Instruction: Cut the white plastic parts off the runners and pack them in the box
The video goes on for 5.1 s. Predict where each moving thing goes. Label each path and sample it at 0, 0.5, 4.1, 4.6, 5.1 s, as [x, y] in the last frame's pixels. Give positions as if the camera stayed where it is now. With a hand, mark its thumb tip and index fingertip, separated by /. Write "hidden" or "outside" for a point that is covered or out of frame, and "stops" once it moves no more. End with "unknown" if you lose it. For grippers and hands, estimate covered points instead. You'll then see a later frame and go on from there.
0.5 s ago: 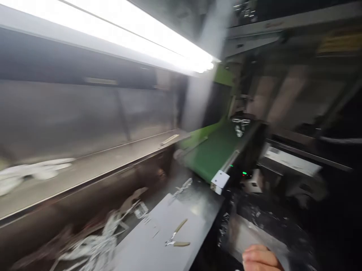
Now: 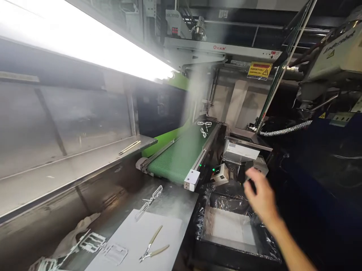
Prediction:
bunch of white plastic parts: hidden [220, 259] [233, 230] stops
right hand: [242, 184]/[241, 173] [218, 266]/[218, 250] [237, 226]/[238, 223] [247, 230]/[251, 232] [244, 233]/[245, 234]

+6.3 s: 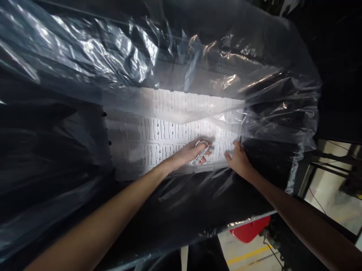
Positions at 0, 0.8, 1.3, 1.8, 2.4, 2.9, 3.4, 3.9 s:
bunch of white plastic parts: [200, 152] [202, 149] [203, 149] [204, 148] [203, 153] [209, 165] stops
white plastic frame part: hidden hidden hidden hidden [214, 155] [224, 162] [223, 163] hidden
left hand: [210, 143]/[211, 146] [210, 142]/[210, 139] [210, 142]/[209, 139] [211, 141]/[212, 138] [212, 141]/[211, 144] [212, 174]/[214, 170] [209, 180]/[212, 176] [214, 174]/[215, 169]
right hand: [227, 154]/[232, 144] [228, 143]/[232, 135] [223, 146]/[228, 132] [219, 143]/[222, 131] [220, 153]/[217, 149] [233, 164]/[223, 158] [228, 168]/[230, 163] [227, 168]/[231, 164]

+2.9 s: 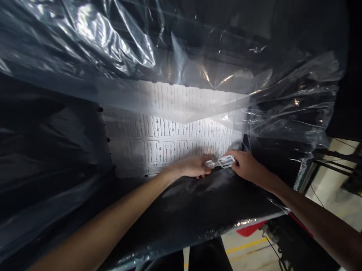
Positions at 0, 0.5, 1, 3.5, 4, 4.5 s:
bunch of white plastic parts: [210, 164] [210, 166] [209, 163] [220, 145] [205, 136] [211, 139]
left hand: [214, 174]/[216, 169] [210, 179]/[213, 175] [216, 174]/[217, 168] [231, 142]/[227, 140] [212, 125]/[210, 129] [216, 140]/[214, 137]
right hand: [236, 163]/[225, 157] [230, 166]/[233, 161] [230, 166]/[233, 162] [230, 143]/[231, 140] unknown

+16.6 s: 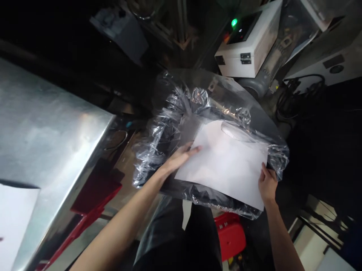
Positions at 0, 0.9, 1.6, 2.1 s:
white paper sheet: [223, 163] [213, 152] [207, 150] [204, 151]
right hand: [263, 171]/[262, 164] [226, 156]/[235, 147] [235, 150]/[245, 141] [268, 155]/[264, 146]

